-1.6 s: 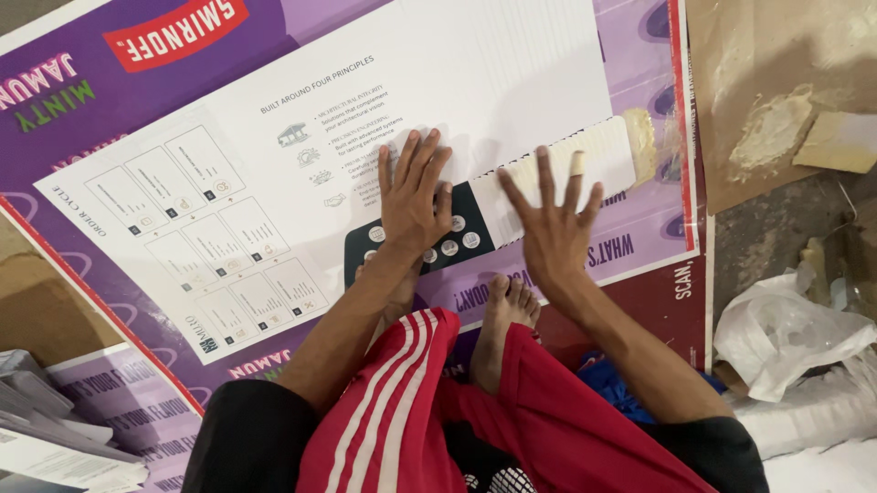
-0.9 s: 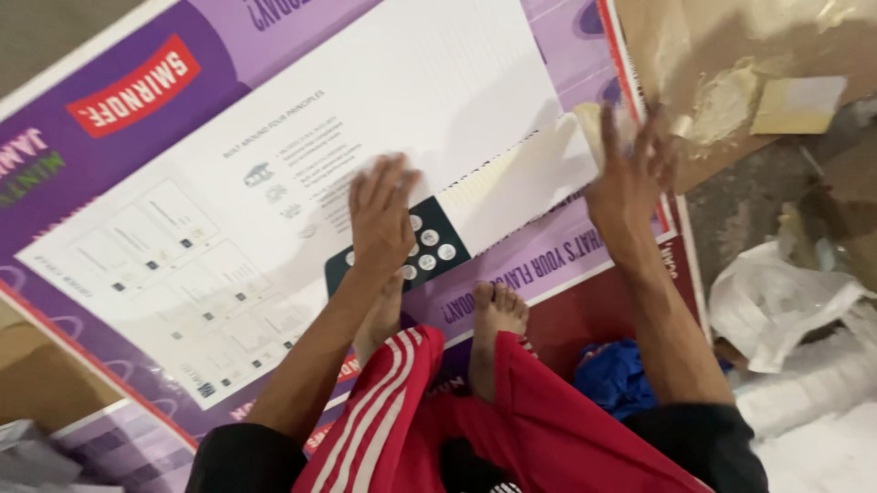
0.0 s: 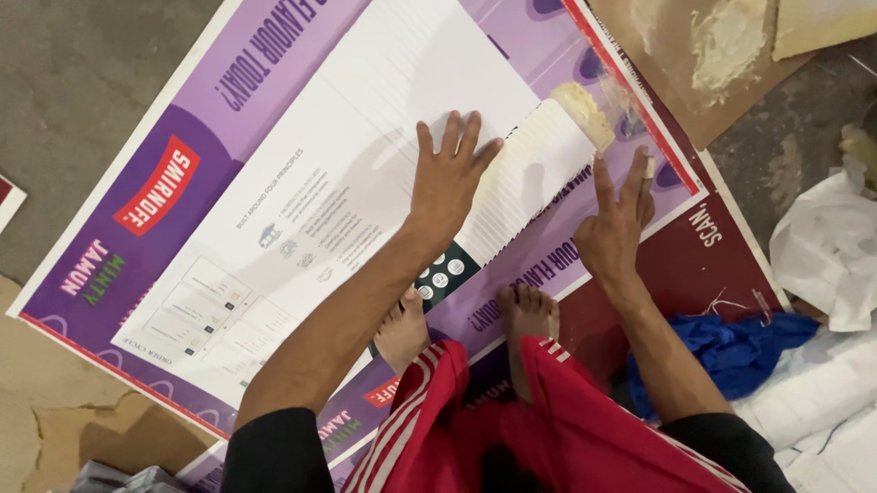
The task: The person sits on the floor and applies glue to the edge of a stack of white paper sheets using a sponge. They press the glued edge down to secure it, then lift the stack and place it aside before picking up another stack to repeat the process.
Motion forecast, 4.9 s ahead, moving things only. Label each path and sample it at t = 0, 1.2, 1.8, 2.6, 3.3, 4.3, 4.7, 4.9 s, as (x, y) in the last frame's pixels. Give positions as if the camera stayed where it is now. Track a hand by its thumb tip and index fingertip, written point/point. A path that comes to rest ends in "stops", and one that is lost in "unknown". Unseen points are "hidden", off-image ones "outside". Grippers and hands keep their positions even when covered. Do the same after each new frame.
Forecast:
left hand: (460, 177)/(496, 137) outside (411, 171)/(416, 151) (441, 265)/(359, 220) (434, 264)/(359, 217) (424, 262)/(368, 217) stops
right hand: (605, 214)/(597, 157) (674, 180)/(679, 106) (721, 97)/(737, 43) (523, 241)/(470, 217) (513, 249)/(461, 211) (556, 202)/(507, 159) (581, 181)/(547, 123) (523, 241)/(477, 202)

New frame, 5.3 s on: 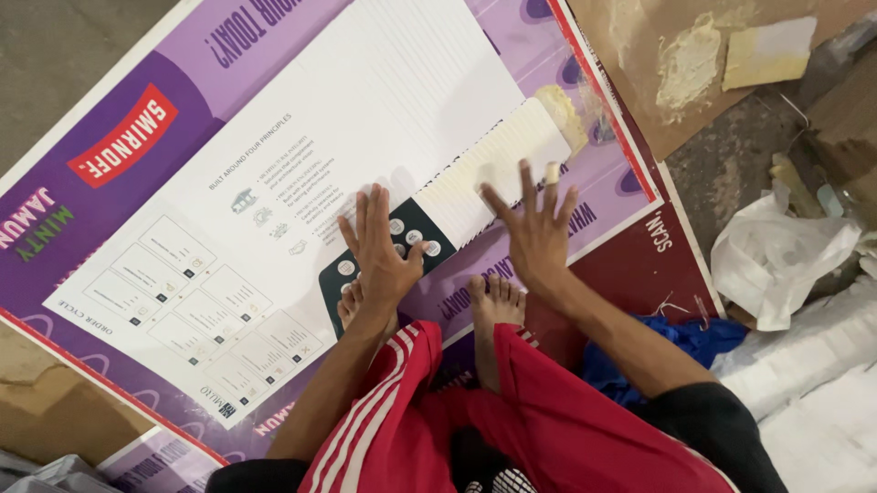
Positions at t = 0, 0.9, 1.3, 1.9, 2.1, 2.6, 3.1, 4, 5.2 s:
right hand: (538, 225)/(485, 186) (535, 212)/(489, 175) (492, 229)/(440, 203) (477, 249)/(428, 213) (501, 230)/(450, 197) (492, 226)/(441, 192) (502, 226)/(462, 187) (644, 113)/(674, 56) (548, 222)/(520, 182)

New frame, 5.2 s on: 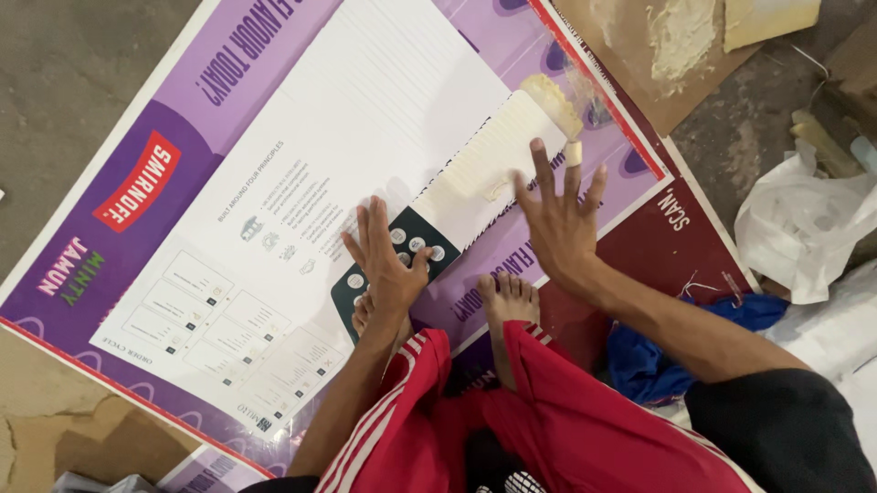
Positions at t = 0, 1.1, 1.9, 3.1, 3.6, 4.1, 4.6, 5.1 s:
right hand: (548, 216)/(515, 177) (559, 225)/(504, 188) (549, 229)/(501, 199) (529, 218)/(477, 193) (591, 138)/(540, 102) (707, 87)/(725, 37) (713, 88)/(715, 31) (500, 246)/(454, 224)

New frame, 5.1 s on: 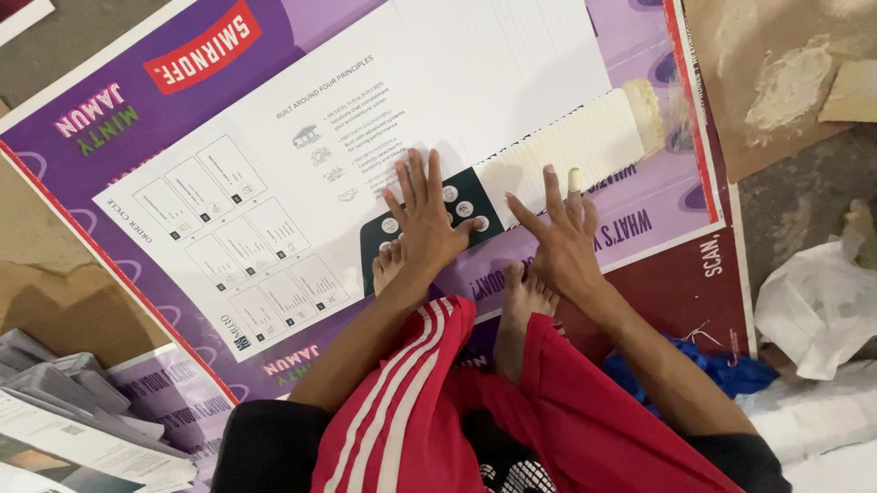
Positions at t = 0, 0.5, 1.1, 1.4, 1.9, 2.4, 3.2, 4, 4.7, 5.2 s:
left hand: (486, 225)/(428, 155) (484, 223)/(426, 158) (484, 226)/(428, 162) (485, 226)/(428, 161) (485, 224)/(429, 158) (481, 224)/(428, 158) (478, 223)/(424, 157) (482, 234)/(427, 169) (475, 246)/(473, 216) (468, 240)/(483, 224)
right hand: (544, 238)/(510, 201) (550, 221)/(513, 171) (533, 219)/(486, 179) (535, 219)/(488, 186) (542, 239)/(502, 208) (543, 234)/(499, 204) (513, 250)/(490, 209) (634, 198)/(616, 139) (768, 127)/(777, 97) (559, 239)/(536, 186)

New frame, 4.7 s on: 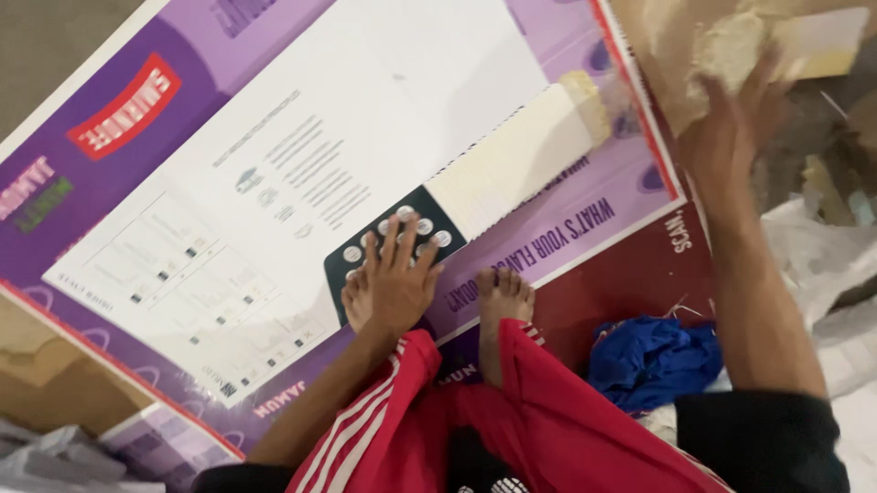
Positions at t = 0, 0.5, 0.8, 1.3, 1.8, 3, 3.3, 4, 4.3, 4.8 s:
left hand: (441, 266)/(433, 237) (432, 261)/(444, 243) (432, 260)/(443, 240) (429, 259)/(438, 242) (429, 257)/(439, 240) (431, 257)/(440, 241) (427, 256)/(438, 241) stops
right hand: (699, 105)/(701, 76) (523, 243)/(489, 197) (528, 239)/(489, 199) (499, 259)/(492, 206) (501, 264)/(479, 222) (536, 194)/(485, 164) (535, 228)/(487, 188) (492, 247)/(454, 203) (518, 232)/(471, 193) (514, 224)/(465, 187)

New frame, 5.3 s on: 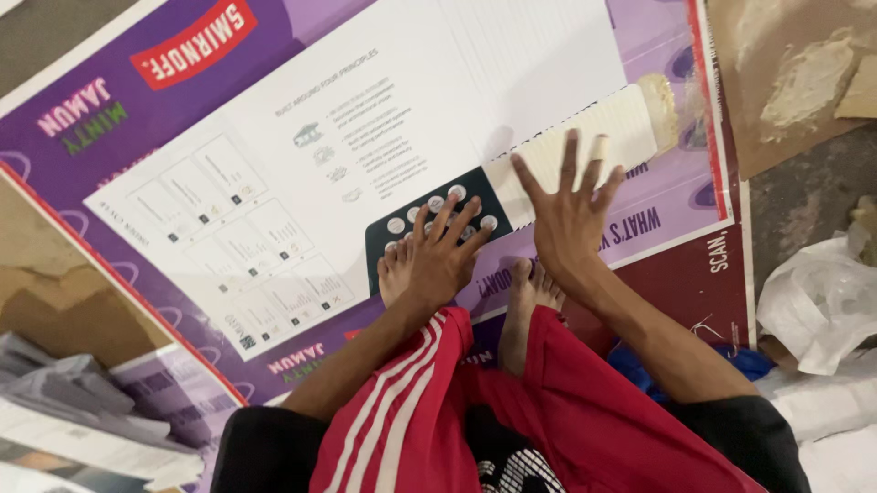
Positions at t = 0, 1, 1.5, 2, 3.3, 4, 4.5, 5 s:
right hand: (565, 207)/(518, 160) (624, 191)/(589, 143) (661, 159)/(630, 107) (648, 210)/(630, 159) (600, 239)/(569, 191) (591, 235)/(552, 193) (570, 238)/(534, 201) (585, 194)/(529, 148)

